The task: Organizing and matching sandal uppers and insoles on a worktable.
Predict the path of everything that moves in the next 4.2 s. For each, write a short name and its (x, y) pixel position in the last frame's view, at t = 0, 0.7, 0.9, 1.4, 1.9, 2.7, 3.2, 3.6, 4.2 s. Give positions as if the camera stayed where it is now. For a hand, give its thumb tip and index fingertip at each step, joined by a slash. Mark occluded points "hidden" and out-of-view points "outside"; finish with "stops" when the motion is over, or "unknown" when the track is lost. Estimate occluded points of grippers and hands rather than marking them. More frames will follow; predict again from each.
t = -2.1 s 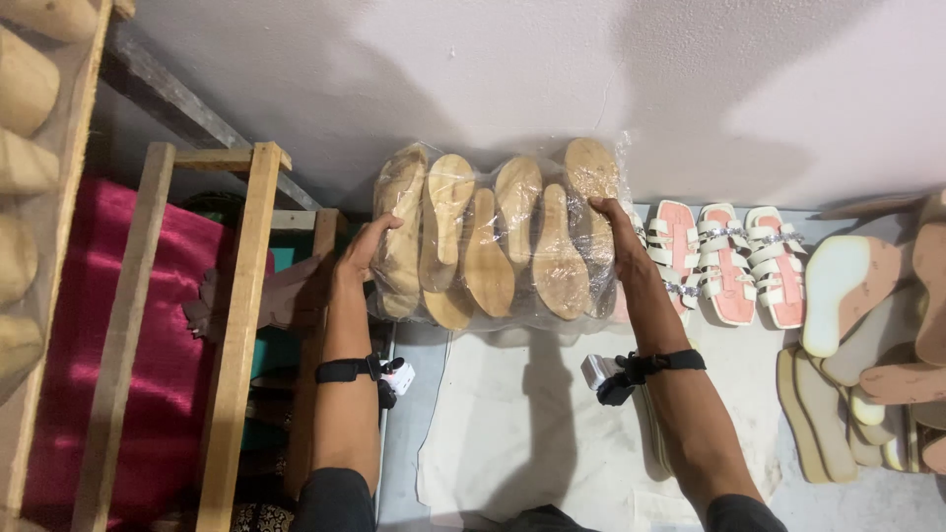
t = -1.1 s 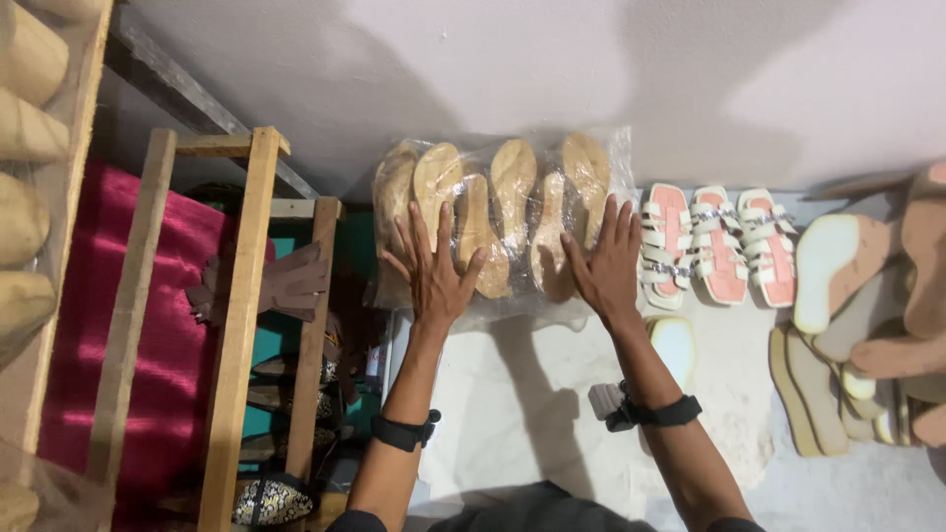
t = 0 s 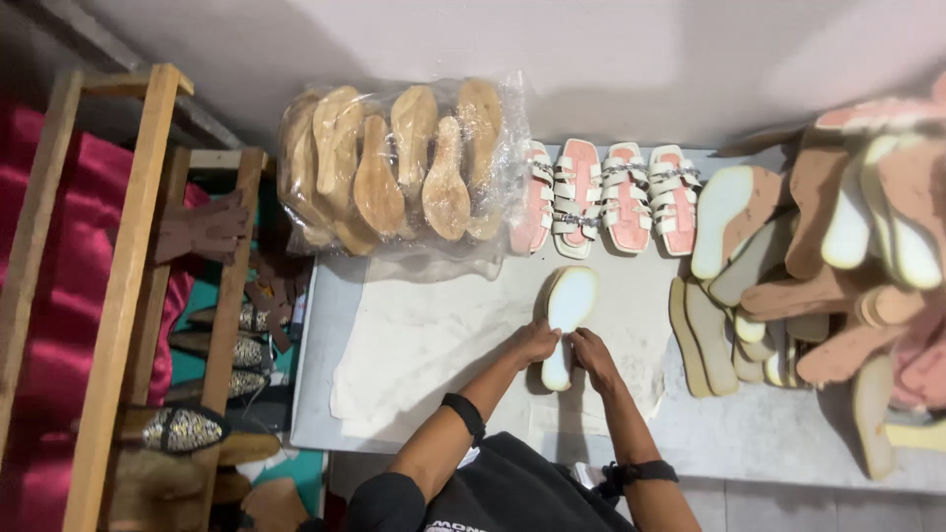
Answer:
stack of white soles: (565, 322) (457, 333) (420, 330) (373, 320) (359, 323) (349, 315) (332, 322) stops
left hand: (562, 332)/(549, 332) (449, 339)/(444, 325) (411, 332)/(416, 328) (367, 317)/(368, 320) (352, 320)/(354, 327) (340, 312)/(342, 321) (312, 312)/(296, 302) (448, 309)/(455, 307) (674, 361)/(657, 355)
right hand: (571, 333)/(566, 338) (457, 348)/(472, 336) (421, 345)/(435, 327) (368, 333)/(382, 319) (349, 338)/(361, 329) (336, 330)/(344, 323) (357, 338)/(379, 307) (523, 334)/(543, 315) (726, 384)/(748, 369)

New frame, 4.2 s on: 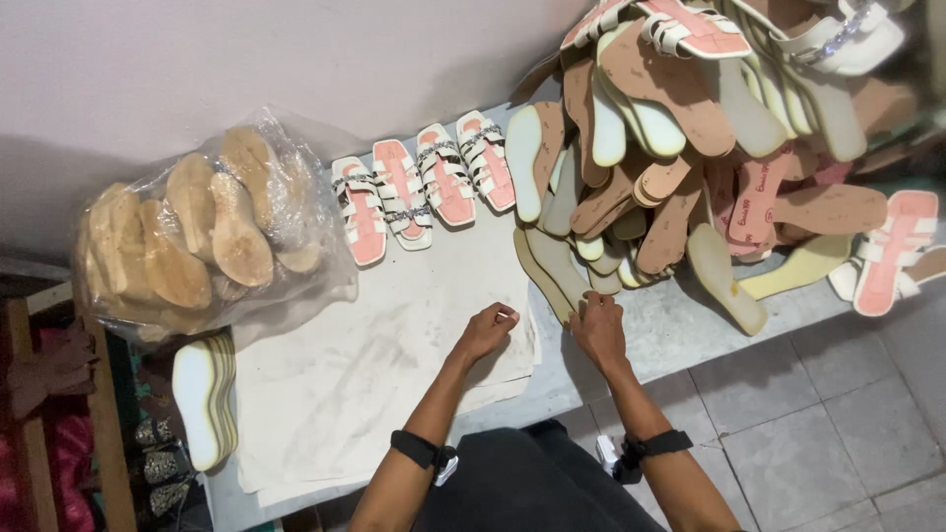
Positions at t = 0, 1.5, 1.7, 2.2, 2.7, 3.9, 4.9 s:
bunch of beige and cream soles: (553, 272) (490, 302) (489, 296) (503, 277) (495, 287) (486, 257) (481, 247)
olive beige sole: (540, 278) (537, 283) (549, 281) (506, 272) (496, 283) hidden hidden
white sole: (525, 160) (525, 160) (525, 160) (525, 160) (520, 157) (493, 253) (489, 241)
brown-backed cream sole: (548, 148) (548, 148) (548, 148) (548, 148) (548, 148) (548, 148) (536, 213)
left hand: (516, 315)/(510, 315) (478, 288)/(492, 291) (481, 288)/(490, 287) (512, 276)/(516, 272) (500, 286)/(499, 278) (490, 248)/(495, 246) (488, 235)/(482, 231)
right hand: (571, 316)/(587, 295) (552, 336)/(564, 285) (547, 325)/(555, 275) (522, 299)/(514, 279) (518, 220)/(528, 183) (535, 240)/(544, 224) (552, 249)/(550, 233)

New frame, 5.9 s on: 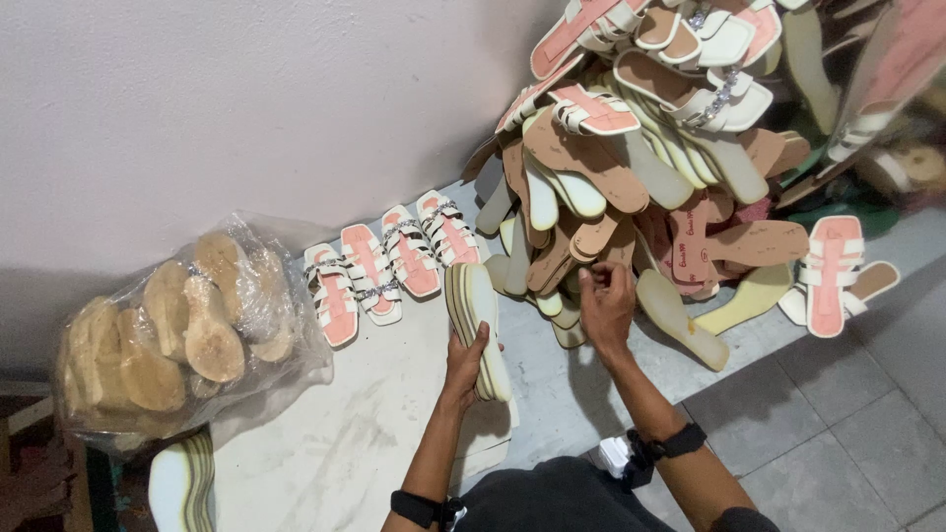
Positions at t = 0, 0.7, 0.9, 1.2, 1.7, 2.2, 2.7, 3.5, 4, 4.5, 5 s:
bunch of beige and cream soles: (476, 328) (488, 324) (490, 322) (482, 308) (458, 307) (469, 306) (469, 296) (444, 297) (484, 314) (530, 315) (537, 328)
brown-backed cream sole: (486, 328) (499, 325) (500, 322) (492, 308) hidden hidden hidden hidden hidden hidden hidden
brown-backed cream sole: (585, 160) (571, 169) (570, 171) (533, 225) (471, 296) (485, 301) (485, 294) hidden hidden hidden hidden
brown-backed cream sole: hidden hidden hidden (589, 174) (589, 174) (589, 174) (570, 149) (455, 289) (496, 307) hidden hidden
left hand: (486, 323)/(481, 318) (499, 319)/(493, 315) (501, 314)/(493, 309) (491, 307)/(491, 302) (459, 317)/(467, 298) (489, 320)/(477, 302) (487, 305)/(472, 290) (462, 312)/(447, 292) (492, 333)/(479, 304) (527, 354)/(493, 297) (539, 362)/(506, 316)
right hand: (584, 272)/(596, 271) (597, 226)/(629, 195) (594, 223)/(625, 198) (593, 249)/(594, 257) (519, 338)/(510, 324) (578, 260)/(594, 246) (583, 200)/(604, 178) (499, 332)/(489, 311) (499, 321)/(508, 284) (526, 354)/(526, 323) (536, 361)/(529, 348)

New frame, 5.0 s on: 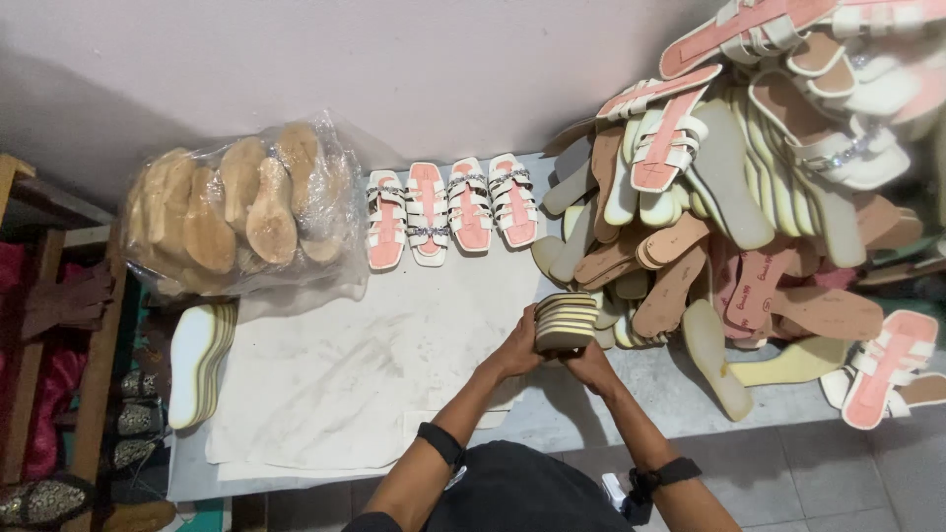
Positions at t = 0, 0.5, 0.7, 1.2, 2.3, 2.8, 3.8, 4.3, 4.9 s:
bunch of beige and cream soles: (566, 322) (567, 316) (544, 316) (355, 344) (193, 350) (197, 347) (199, 343) (183, 343) (183, 343)
brown-backed cream sole: hidden hidden hidden (331, 351) (151, 354) (154, 351) (161, 347) (115, 361) hidden
left hand: (558, 356)/(540, 300) (551, 348)/(538, 296) (532, 358)/(517, 305) (347, 367)/(312, 345) (162, 359)/(158, 356) (162, 356)/(166, 349) (165, 360)/(190, 373) (201, 362)/(204, 347) (505, 358)/(506, 335)
right hand: (554, 354)/(550, 338) (562, 347)/(554, 336) (543, 350)/(546, 313) (345, 364)/(361, 318) (153, 374)/(188, 339) (160, 370)/(188, 343) (165, 408)/(187, 361) (269, 356)/(287, 313) (555, 386)/(587, 351)

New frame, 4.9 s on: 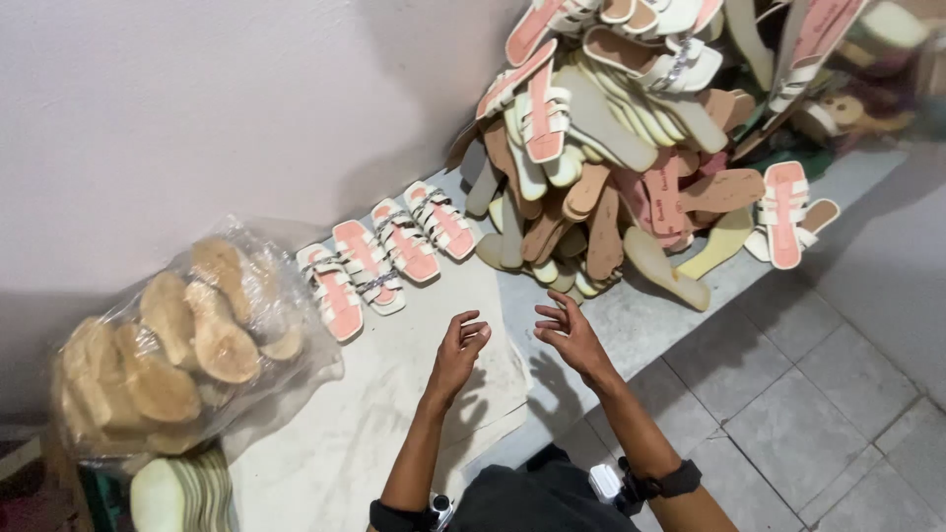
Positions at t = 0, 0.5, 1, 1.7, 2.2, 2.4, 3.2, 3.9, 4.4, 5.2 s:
bunch of grey and cream soles: (603, 121) (603, 121) (600, 135) (530, 238) (517, 246) (521, 247) (506, 249) (497, 264) (503, 263) (518, 265)
bunch of tan insoles: (585, 192) (585, 192) (585, 192) (585, 192) (609, 201) (617, 207) (582, 221) (582, 221) (563, 240) (581, 188)
cream sole: hidden hidden hidden hidden hidden hidden (528, 237) (505, 261) (513, 259) hidden
left hand: (487, 328)/(479, 314) (549, 270)/(536, 262) (556, 251)/(549, 247) (546, 255)/(549, 257) (534, 262)/(530, 258) (538, 263)/(536, 260) (524, 263)/(519, 259) (524, 269)/(507, 266) (534, 273)/(517, 269) (545, 293)/(524, 266)
right hand: (540, 332)/(551, 294) (589, 238)/(601, 222) (640, 174)/(639, 166) (582, 237)/(575, 245) (594, 223)/(591, 220) (607, 239)/(603, 226) (535, 285)/(546, 256) (559, 255)/(572, 242) (551, 268)/(587, 254) (523, 265)/(533, 254)

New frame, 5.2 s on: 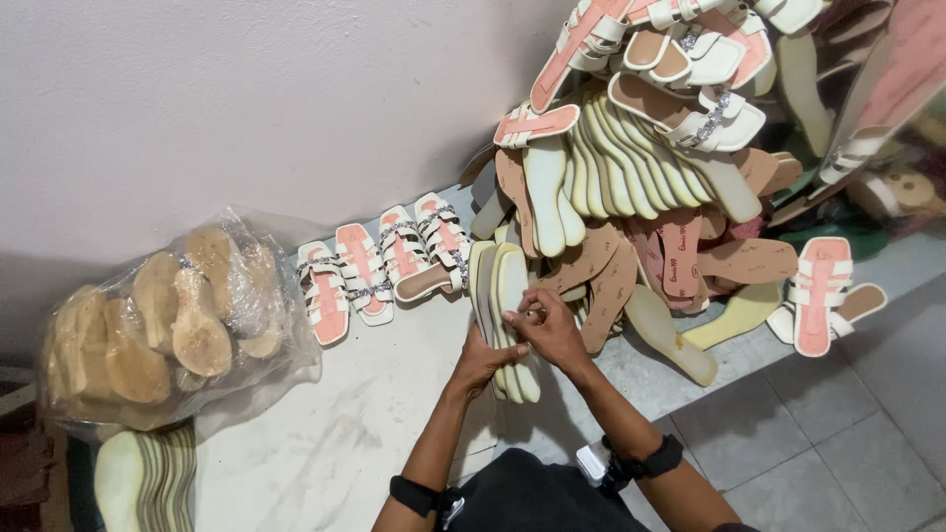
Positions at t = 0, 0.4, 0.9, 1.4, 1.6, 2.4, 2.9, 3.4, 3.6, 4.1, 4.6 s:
bunch of grey and cream soles: (503, 315) (516, 300) (519, 327) (518, 328) (516, 333) (487, 308) (489, 310) (500, 309) (483, 301) (483, 298) (504, 308)
white sole: (516, 315) (530, 298) hidden hidden hidden hidden hidden hidden hidden hidden hidden
left hand: (526, 350)/(513, 312) (523, 357)/(495, 307) (518, 346)/(494, 311) (526, 347)/(503, 317) (524, 345)/(497, 317) (507, 314)/(489, 291) (512, 316)/(453, 277) (504, 300)/(475, 280) (493, 293)/(455, 277) (502, 317)/(497, 302) (519, 324)/(512, 310)
right hand: (508, 315)/(523, 303) (505, 347)/(519, 305) (518, 352)/(534, 301) (514, 339)/(529, 297) (514, 349)/(526, 305) (509, 349)/(517, 305) (536, 313)/(561, 273) (511, 321)/(527, 283) (499, 334)/(514, 298) (532, 323)/(525, 323) (593, 320)/(613, 320)

